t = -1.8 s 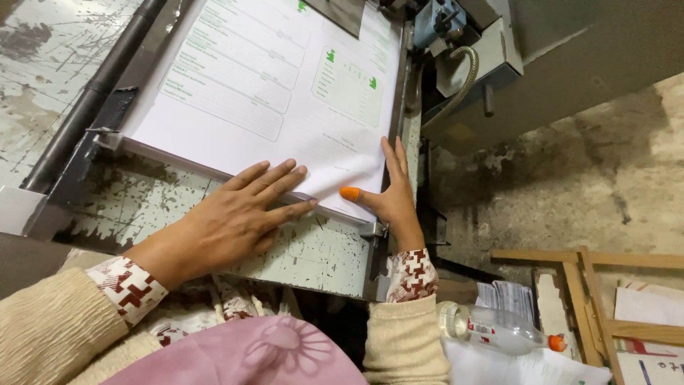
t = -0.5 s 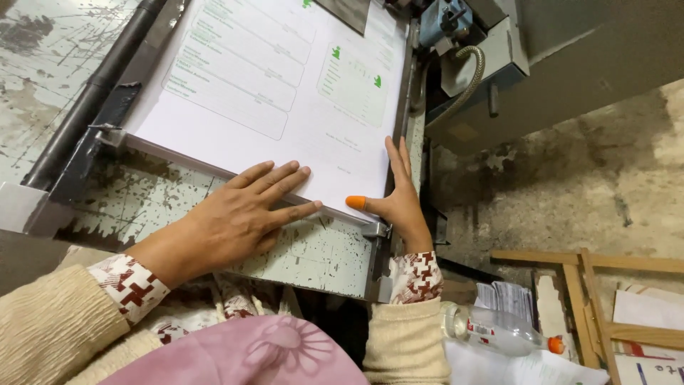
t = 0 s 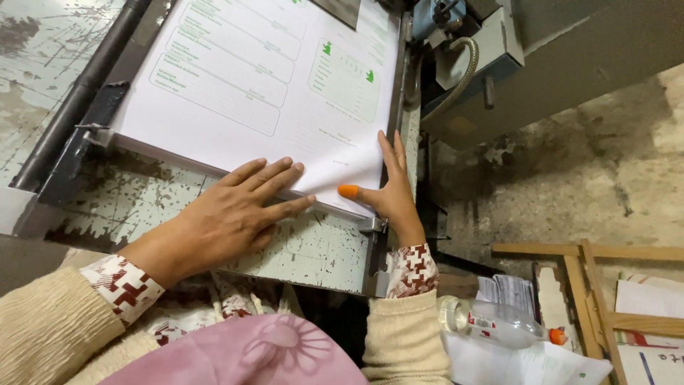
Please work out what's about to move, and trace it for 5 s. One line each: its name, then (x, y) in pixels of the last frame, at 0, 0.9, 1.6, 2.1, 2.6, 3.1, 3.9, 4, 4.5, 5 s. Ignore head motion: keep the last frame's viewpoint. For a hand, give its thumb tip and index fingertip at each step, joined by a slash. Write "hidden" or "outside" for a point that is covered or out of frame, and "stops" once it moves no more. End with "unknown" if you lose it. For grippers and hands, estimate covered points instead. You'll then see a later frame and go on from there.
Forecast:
white paper sheets with green print: (268, 86) (265, 85) (267, 86) (266, 86) (266, 85) (267, 87) (264, 85) (265, 85) (284, 82) (297, 77)
right hand: (341, 187)/(381, 132) (345, 191)/(380, 131) (343, 188)/(382, 129) (341, 189)/(384, 129) (350, 197)/(383, 132) (342, 191)/(382, 130) (350, 199)/(387, 130) (348, 200)/(386, 131) (350, 197)/(389, 134) (351, 195)/(390, 136)

